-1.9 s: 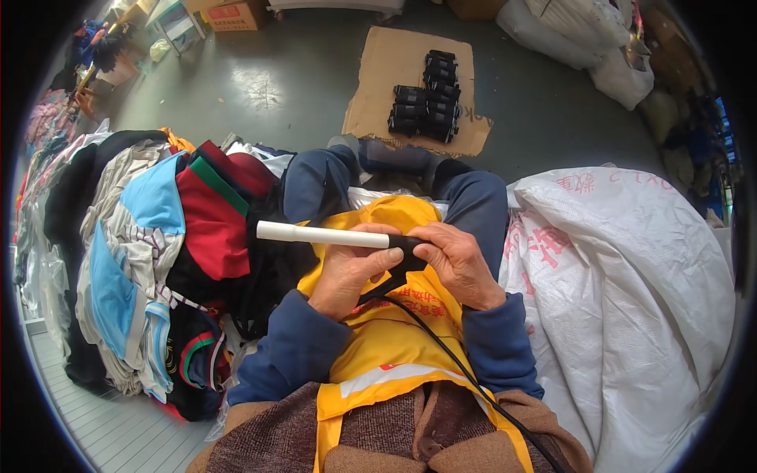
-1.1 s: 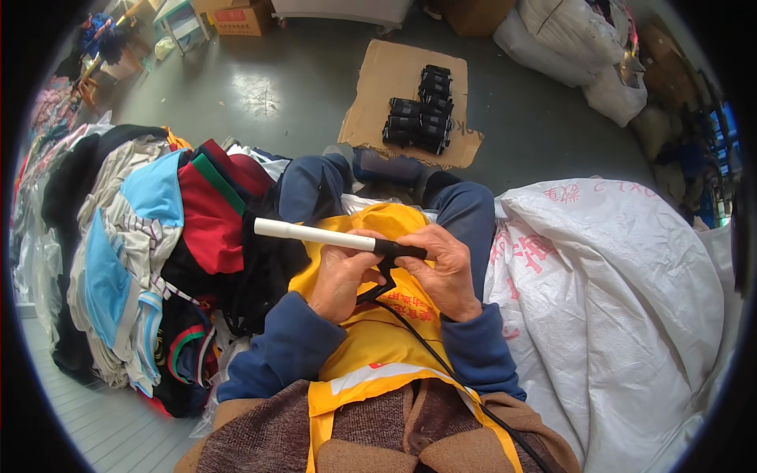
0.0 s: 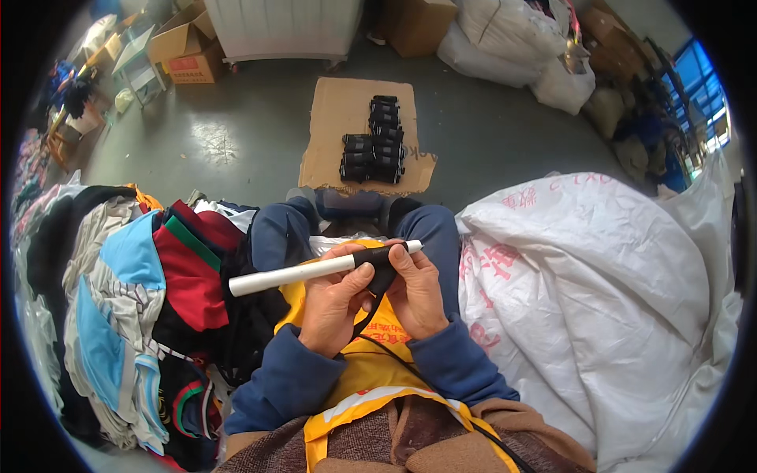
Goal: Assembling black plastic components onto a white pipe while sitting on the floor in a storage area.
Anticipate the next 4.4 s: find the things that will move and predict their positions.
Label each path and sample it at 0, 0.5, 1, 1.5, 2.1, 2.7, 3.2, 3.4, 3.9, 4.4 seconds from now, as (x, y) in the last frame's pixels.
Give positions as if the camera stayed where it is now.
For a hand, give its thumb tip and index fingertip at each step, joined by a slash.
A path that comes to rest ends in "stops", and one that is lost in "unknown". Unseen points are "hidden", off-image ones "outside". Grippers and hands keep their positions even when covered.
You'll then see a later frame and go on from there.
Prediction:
white plastic pipe: (328, 267) (324, 260) (326, 265) (323, 263) (322, 261) (323, 258) (323, 260) (321, 263) (325, 252) (325, 259)
black strap with buckle: (376, 263) (356, 259) (359, 266) (360, 266) (367, 263) (366, 258) (364, 262) stops
left hand: (369, 267)/(362, 247) (352, 270)/(352, 248) (346, 266)/(347, 259) (351, 266)/(350, 253) (363, 266)/(361, 251) (357, 262)/(355, 252) (359, 257)/(357, 251) (355, 264)/(355, 258) (351, 267)/(350, 255) (357, 270)/(356, 258)
right hand: (398, 250)/(390, 240) (367, 258)/(370, 239) (373, 257)/(369, 251) (371, 256)/(368, 248) (377, 255)/(370, 246) (375, 255)/(376, 242) (371, 257)/(372, 244) (368, 257)/(366, 251) (373, 253)/(374, 242) (373, 256)/(370, 249)

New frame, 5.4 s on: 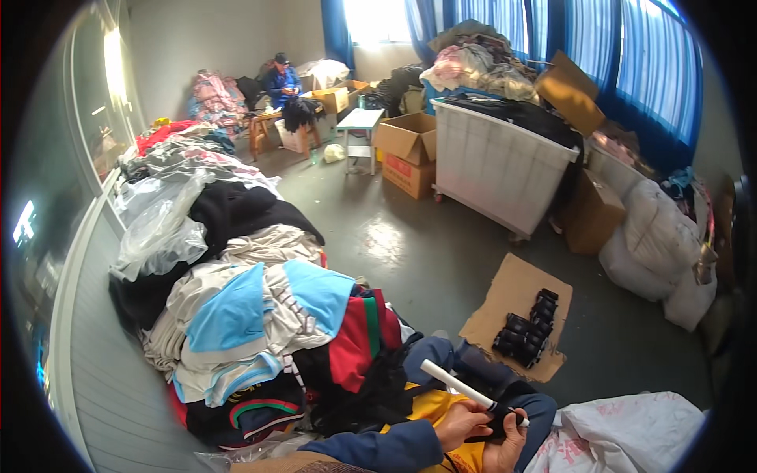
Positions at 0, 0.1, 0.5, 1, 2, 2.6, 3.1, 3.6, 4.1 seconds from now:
white plastic pipe: (475, 396) (479, 394) (472, 400) (476, 394) (480, 395) (480, 396) (484, 392) (495, 383) (476, 392)
black strap with buckle: (502, 417) (505, 416) (497, 419) (500, 415) (504, 417) (506, 417) (507, 417) (516, 407) (503, 409)
left hand: (491, 415)/(495, 410) (495, 412)/(498, 406) (498, 416)/(497, 406) (499, 409)/(498, 405) (501, 410)/(499, 408) (500, 412)/(501, 403) (500, 417)/(500, 415) (507, 404)/(510, 401) (496, 416)/(495, 403)
right hand: (512, 414)/(513, 408) (512, 414)/(513, 408) (511, 412)/(504, 407) (511, 412)/(510, 405) (516, 414)/(515, 408) (517, 413)/(516, 406) (512, 418)/(511, 411) (530, 410)/(533, 400) (513, 408)/(511, 402)

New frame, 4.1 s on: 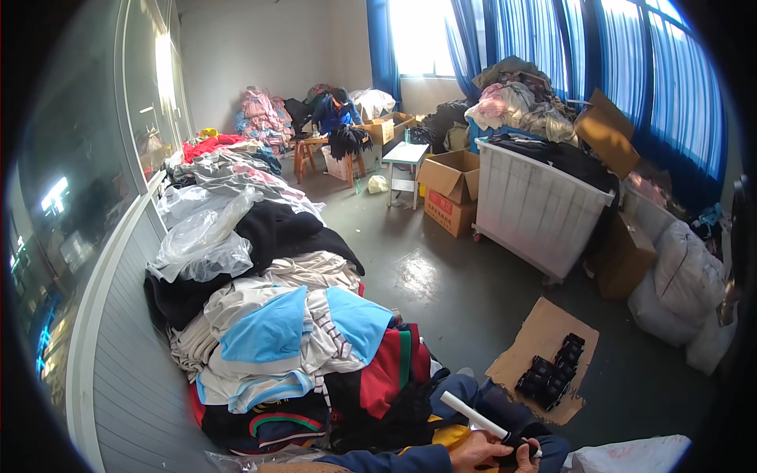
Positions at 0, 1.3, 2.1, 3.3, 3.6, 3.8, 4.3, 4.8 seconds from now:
white plastic pipe: (492, 428) (483, 415) (482, 408) (479, 419) (481, 429) (476, 417) (477, 419) (477, 424)
black strap with buckle: (516, 446) (506, 430) (507, 431) (493, 438) (492, 445) (490, 436) (492, 437) (493, 441)
left hand: (508, 452)/(509, 440) (501, 428)/(498, 415) (506, 427)/(508, 418) (494, 430)/(494, 427) (494, 433)/(497, 436) (488, 421)/(487, 422) (489, 427)/(489, 425) (491, 438)/(491, 430)
right hand: (525, 445)/(524, 440) (518, 428)/(520, 422) (510, 430)/(521, 424) (506, 438)/(505, 434) (503, 439)/(506, 435) (516, 442)/(521, 435) (512, 442)/(521, 434) (504, 442)/(507, 436)

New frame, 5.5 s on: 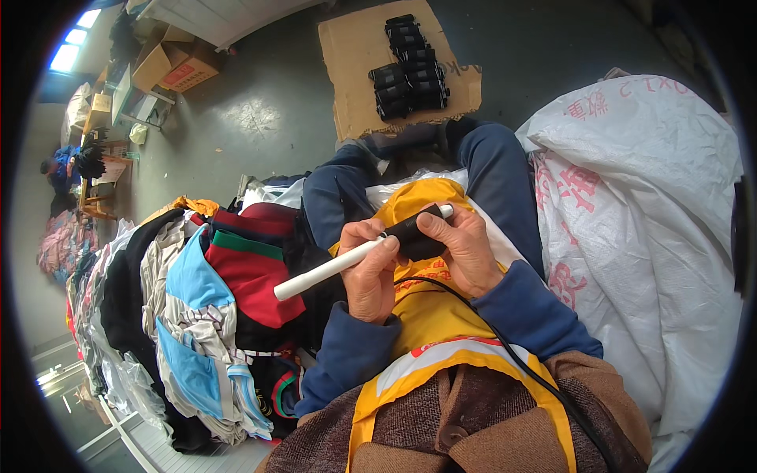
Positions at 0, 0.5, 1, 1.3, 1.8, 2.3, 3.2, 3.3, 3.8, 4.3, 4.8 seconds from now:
left hand: (393, 244)/(376, 222) (401, 239)/(379, 221) (398, 244)/(383, 233) (407, 239)/(388, 217) (400, 237)/(388, 217) (412, 237)/(403, 216) (409, 248)/(402, 223) (415, 244)/(405, 219) (413, 246)/(406, 223) (406, 245)/(398, 225) (410, 241)/(406, 228)
right hand: (424, 215)/(423, 211) (426, 214)/(425, 208) (424, 217)/(425, 213) (425, 214)/(427, 211) (430, 213)/(431, 201) (428, 220)/(431, 212) (425, 226)/(430, 209) stops

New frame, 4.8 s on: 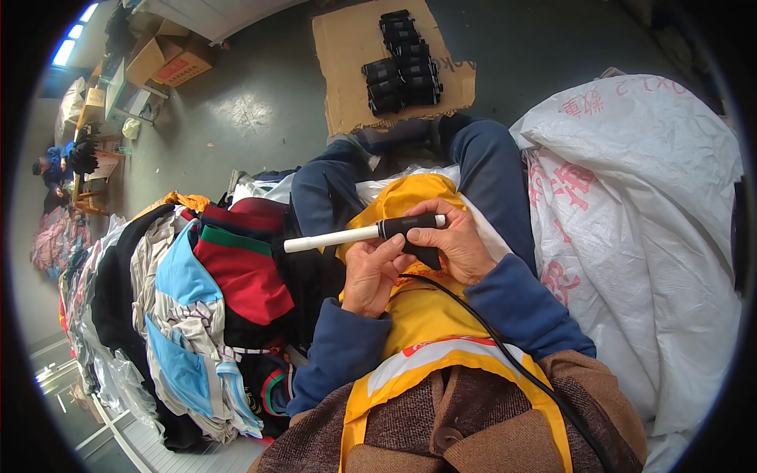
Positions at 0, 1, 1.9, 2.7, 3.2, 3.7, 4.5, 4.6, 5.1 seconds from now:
white plastic pipe: (365, 233) (360, 238) (352, 239) (373, 263) (365, 261) (322, 193) (317, 169) stops
black strap with buckle: (409, 229) (412, 247) (403, 257) (404, 259) (405, 259) (434, 227) (421, 96) (418, 68) (381, 52)
left hand: (399, 237)/(396, 224) (404, 248)/(397, 229) (392, 267)/(391, 243) (390, 269)/(383, 262) (381, 261)/(382, 252) (319, 195)/(320, 182) (317, 166)/(315, 167) (322, 162)/(320, 162) (319, 167)/(318, 167)
right hand: (412, 226)/(414, 211) (420, 213)/(413, 207) (407, 267)/(396, 249) (410, 267)/(404, 250) (404, 270)/(409, 256) (431, 234)/(435, 240) (406, 105)/(414, 94) (403, 81)/(409, 72) (380, 48)/(374, 46)

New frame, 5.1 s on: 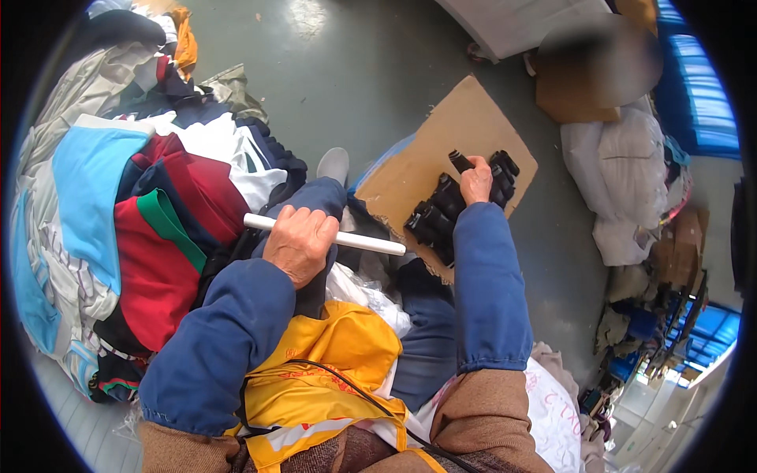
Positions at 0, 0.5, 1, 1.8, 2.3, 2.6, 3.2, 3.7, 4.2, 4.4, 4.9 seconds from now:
white plastic pipe: (324, 234) (320, 231) (317, 228) (324, 286) (226, 279) (248, 311) (271, 321) (276, 364) (354, 417) (331, 423) (304, 374)
black strap with buckle: (462, 163) (470, 180) (479, 179) (481, 186) stops
second black strap: hidden hidden hidden hidden (249, 302) (252, 326) (248, 329) (273, 396) (402, 400) (442, 429) (332, 387)
left hand: (325, 228)/(325, 231) (317, 225)/(321, 222) (314, 223)/(319, 221) (321, 286)/(325, 277) (223, 287)/(220, 283) (256, 311)/(246, 302) (267, 323)/(272, 317) (300, 370)/(291, 366) (353, 426)/(351, 412) (334, 432)/(333, 421) (332, 389)/(325, 376)
right hand: (470, 168)/(468, 157) (466, 173)/(467, 170) (474, 174)/(470, 159) (362, 322)/(369, 314) (359, 320)/(367, 312) (359, 320)/(366, 311) (355, 321)/(366, 312) (324, 407)/(306, 385) (438, 381)/(422, 372) (517, 411)/(511, 406) (333, 394)/(329, 381)

